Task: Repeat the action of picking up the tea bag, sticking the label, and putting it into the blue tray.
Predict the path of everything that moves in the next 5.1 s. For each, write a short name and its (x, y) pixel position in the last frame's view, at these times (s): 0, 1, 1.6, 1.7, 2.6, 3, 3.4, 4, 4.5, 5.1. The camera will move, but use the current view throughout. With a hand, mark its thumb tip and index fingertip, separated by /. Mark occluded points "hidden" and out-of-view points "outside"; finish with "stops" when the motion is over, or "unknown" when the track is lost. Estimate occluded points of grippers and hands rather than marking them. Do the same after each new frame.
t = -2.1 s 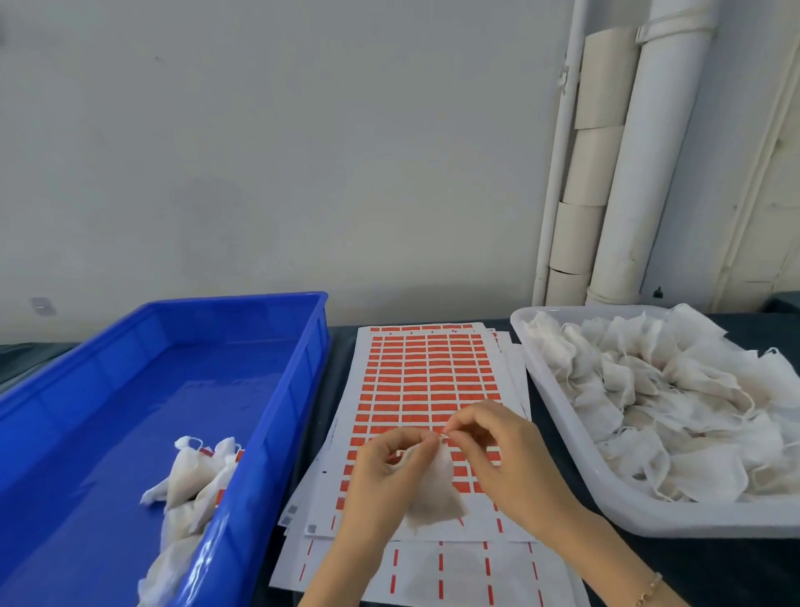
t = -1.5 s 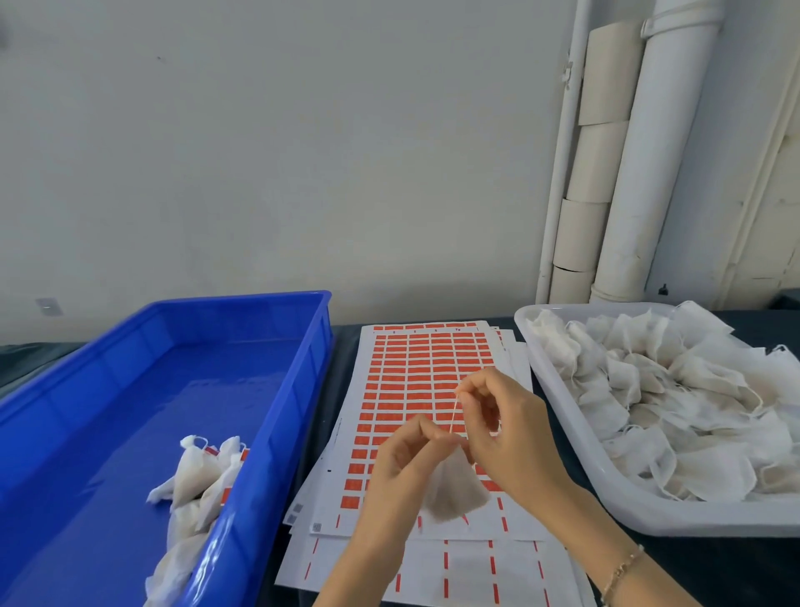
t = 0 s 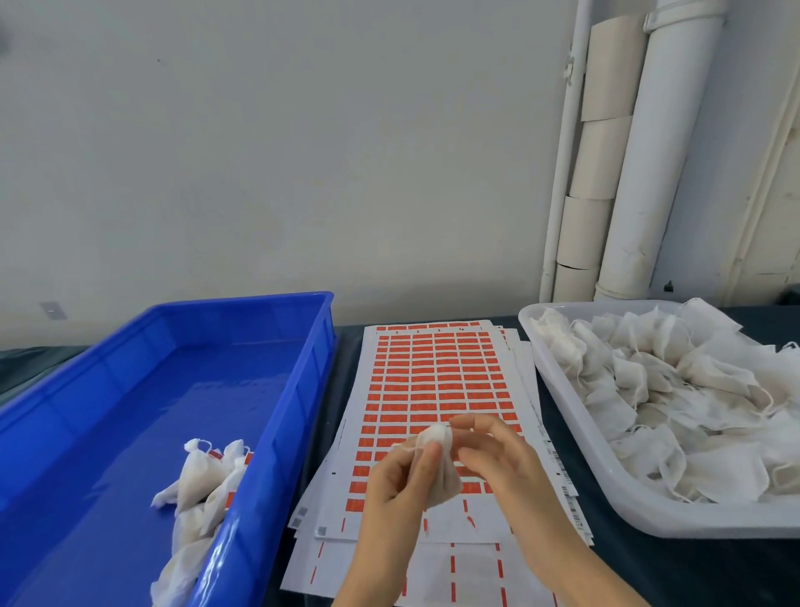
white drawstring tea bag: (438, 464) (440, 475) (450, 478) (449, 477) (456, 476) (456, 493) (438, 500) (430, 514) (329, 499) (364, 532)
left hand: (439, 444)/(458, 454) (430, 442)/(441, 456) (451, 448)/(462, 442) (447, 443)/(456, 437) (444, 441)/(441, 438) (436, 432)/(457, 431) (418, 437)/(445, 428) (443, 448)/(451, 460) (349, 480)/(357, 486) (408, 529)/(395, 487)
right hand: (455, 442)/(449, 423) (444, 467)/(440, 462) (454, 464)/(444, 444) (454, 461)/(449, 432) (453, 453)/(456, 442) (453, 432)/(454, 433) (457, 435)/(458, 427) (462, 427)/(466, 408) (448, 550)/(434, 483) (459, 542)/(431, 483)

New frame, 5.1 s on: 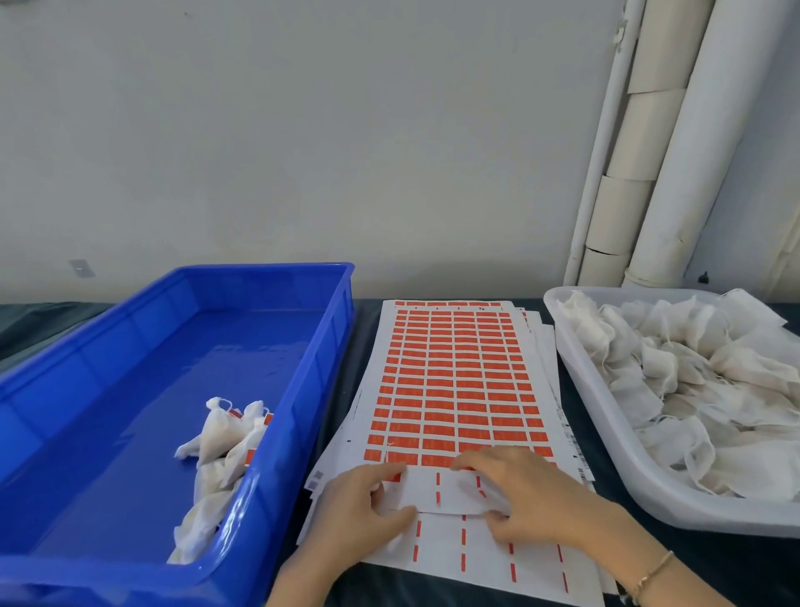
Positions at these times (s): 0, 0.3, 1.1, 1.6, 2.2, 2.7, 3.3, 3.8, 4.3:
white drawstring tea bag: (378, 498) hidden hidden hidden hidden (358, 460) (333, 439) (376, 484) (393, 488)
small red label: (392, 477) (392, 477) (392, 477) (406, 463) (407, 462) (386, 439) (370, 410) (429, 435) (484, 452)
left hand: (421, 498)/(410, 458) (419, 503)/(410, 495) (390, 464)/(387, 443) (421, 464)/(420, 436) (421, 473)/(423, 451) (393, 440)/(391, 441) (362, 403)/(364, 406) (421, 421)/(424, 427) (434, 435)/(438, 420)
right hand: (472, 515)/(446, 457) (464, 510)/(460, 484) (416, 484)/(421, 452) (418, 477)/(425, 447) (426, 477)/(430, 443) (413, 475)/(417, 465) (402, 470)/(408, 469) (424, 434)/(431, 410) (470, 446)/(469, 425)

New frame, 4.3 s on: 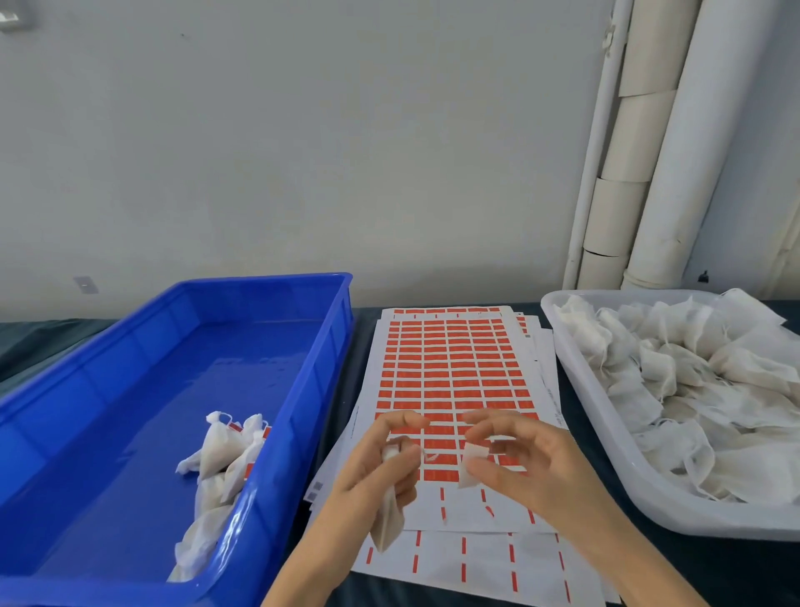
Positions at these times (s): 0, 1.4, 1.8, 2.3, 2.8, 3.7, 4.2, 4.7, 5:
white drawstring tea bag: (389, 501) (406, 471) (405, 459) (406, 461) (391, 498) (392, 502) (391, 505) stops
small red label: (472, 464) (482, 430) (476, 451) (475, 457) (453, 436) (463, 444) (467, 448) (468, 450) (462, 454)
left hand: (428, 446)/(433, 430) (480, 471)/(480, 471) (478, 456)/(472, 455) (470, 450)/(467, 452) (449, 431)/(454, 443) (461, 437)/(461, 443) (460, 445)/(470, 451) (460, 445)/(465, 456) (453, 443)/(458, 452)
right hand: (464, 457)/(463, 435) (480, 423)/(471, 408) (470, 443)/(457, 428) (470, 448)/(456, 433) (476, 461)/(474, 424) (471, 443)/(462, 429) (469, 441)/(460, 425) (468, 438)/(464, 429) (476, 452)/(460, 436)

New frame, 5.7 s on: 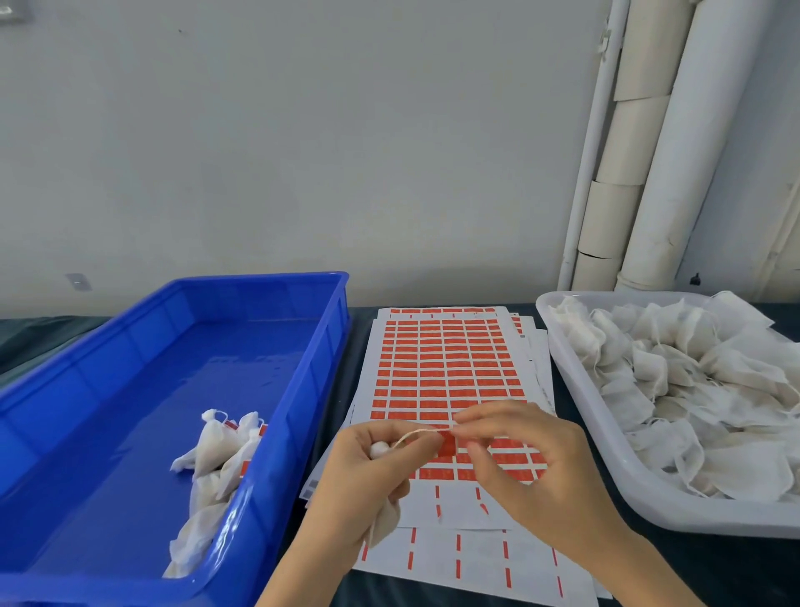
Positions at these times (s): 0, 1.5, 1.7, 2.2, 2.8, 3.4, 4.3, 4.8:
white drawstring tea bag: (384, 503) (221, 446) stops
white drawstring tea bag: (670, 448) (670, 448) (670, 448) (670, 448) (687, 454) (689, 356) (457, 429) (457, 444)
small red label: (446, 443) hidden (222, 432) stops
left hand: (446, 435)/(447, 437) (226, 393)/(236, 382) (364, 342)/(379, 333) (655, 401)/(669, 384) (681, 410)/(678, 414) (654, 328)/(654, 330) (476, 360)/(475, 373) (456, 374)/(469, 384)
right hand: (459, 445)/(450, 424) (232, 408)/(231, 382) (354, 377)/(355, 346) (724, 388)/(709, 383) (693, 417)/(696, 435) (681, 363)/(702, 335) (475, 377)/(471, 363) (481, 364)/(487, 369)

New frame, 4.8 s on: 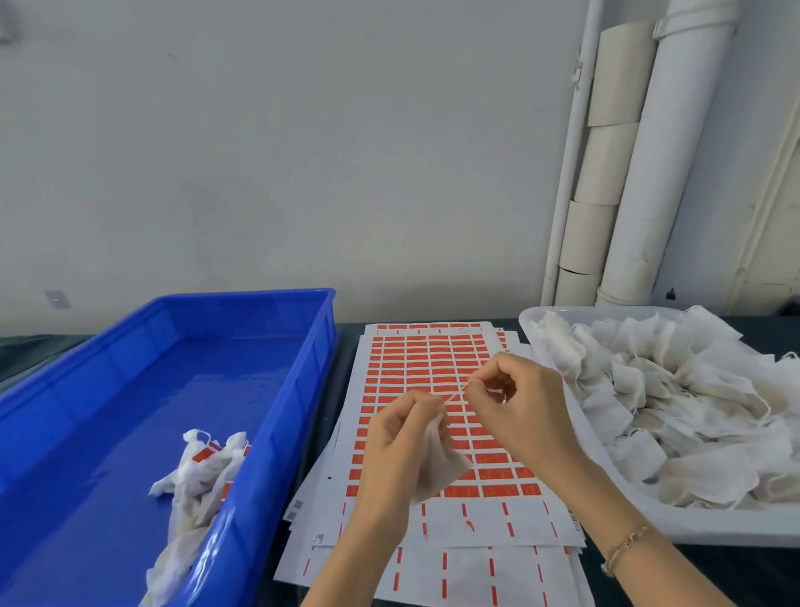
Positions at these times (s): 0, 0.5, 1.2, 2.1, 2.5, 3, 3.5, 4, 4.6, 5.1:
white drawstring tea bag: (440, 461) (436, 455) (435, 422) (428, 457) (433, 456) (432, 455) (438, 460) (440, 457) (446, 473) (447, 471)
left hand: (440, 390)/(452, 400) (451, 419)/(468, 433) (445, 415)/(460, 404) (424, 421)/(437, 430) (425, 422)/(440, 430) (443, 426)/(451, 426) (453, 430)/(440, 416) (447, 425)/(452, 420) (437, 433)/(449, 435) (451, 422)/(461, 418)
right hand: (464, 380)/(469, 385) (485, 370)/(490, 374) (428, 421)/(426, 438) (442, 422)/(454, 417) (440, 446)/(439, 434) (439, 446)/(439, 438) (454, 441)/(455, 429) (457, 433)/(455, 420) (468, 402)/(469, 402) (464, 396)/(463, 393)

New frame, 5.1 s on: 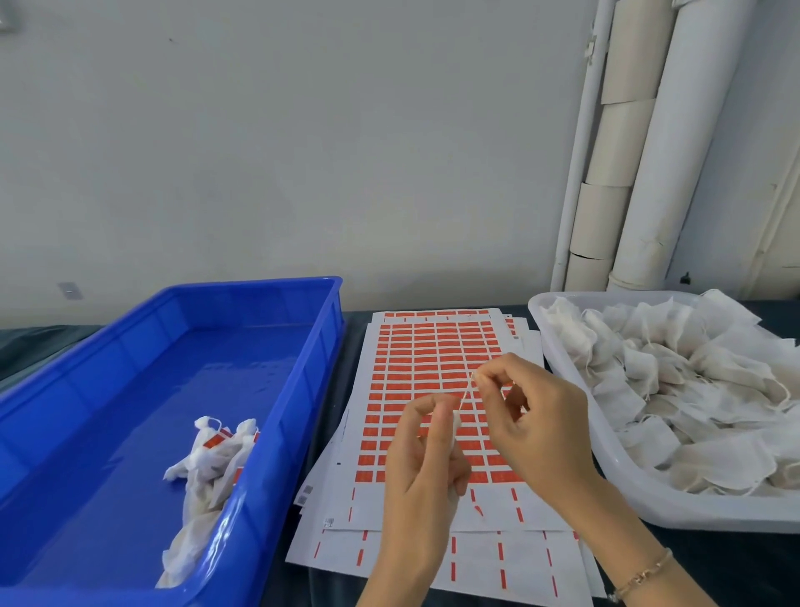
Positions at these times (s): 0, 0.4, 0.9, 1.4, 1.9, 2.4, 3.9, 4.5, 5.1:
white drawstring tea bag: (455, 457) (382, 502) (454, 483) (488, 503) hidden hidden hidden (495, 488) (448, 462)
small red label: hidden hidden hidden hidden (531, 467) (531, 467) (527, 480) (518, 473) (483, 447)
left hand: (459, 408)/(470, 405) (393, 434)/(400, 436) (470, 466)/(484, 449) (520, 508)/(510, 475) (508, 493)/(504, 486) (508, 501)/(504, 478) (535, 488)/(535, 474) (527, 473)/(523, 467) (475, 445)/(479, 450)
right hand: (472, 382)/(472, 380) (488, 466)/(486, 409) (500, 535)/(483, 469) (506, 531)/(492, 484) (558, 497)/(560, 522) (530, 480)/(520, 471) (542, 490)/(525, 486) (538, 497)/(527, 482) (548, 500)/(540, 483)

